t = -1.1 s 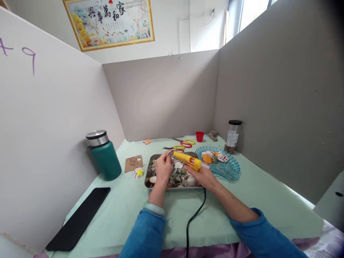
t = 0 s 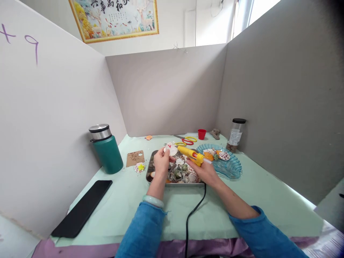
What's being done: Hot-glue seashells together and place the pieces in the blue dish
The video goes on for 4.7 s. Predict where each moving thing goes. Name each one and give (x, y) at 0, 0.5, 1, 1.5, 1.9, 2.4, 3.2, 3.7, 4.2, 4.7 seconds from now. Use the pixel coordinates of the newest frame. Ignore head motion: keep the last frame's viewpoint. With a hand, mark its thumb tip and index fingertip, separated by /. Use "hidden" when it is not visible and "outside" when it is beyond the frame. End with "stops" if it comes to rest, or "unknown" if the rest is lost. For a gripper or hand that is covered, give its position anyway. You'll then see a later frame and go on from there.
left hand: (170, 150)/(171, 149) (172, 151)/(172, 149) (170, 147)/(171, 149) (173, 148)/(174, 151) (173, 148)/(175, 152) (174, 148)/(176, 152) (173, 148)/(174, 149) (172, 149)/(173, 146) (171, 149)/(173, 144) (166, 145)/(166, 144)

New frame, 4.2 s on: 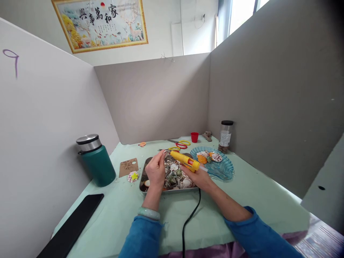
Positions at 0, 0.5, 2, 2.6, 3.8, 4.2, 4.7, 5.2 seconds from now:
yellow hot glue gun: (186, 161) (183, 158) (179, 176) stops
white glued seashell piece: (164, 154) (161, 154) (179, 164) (179, 164) (176, 162) (180, 163) stops
left hand: (164, 155)/(165, 150) (158, 152)/(158, 150) (175, 157)/(177, 158) (173, 158)/(177, 159) (171, 155)/(174, 156) (176, 159)/(177, 156) (176, 157)/(176, 158) (178, 159)/(178, 161)
right hand: (181, 166)/(179, 165) (179, 165)/(180, 161) (187, 159)/(186, 163) (187, 160)/(187, 166) (179, 163)/(183, 169) (186, 158)/(186, 164) (184, 160)/(186, 167) (184, 161)/(185, 167)

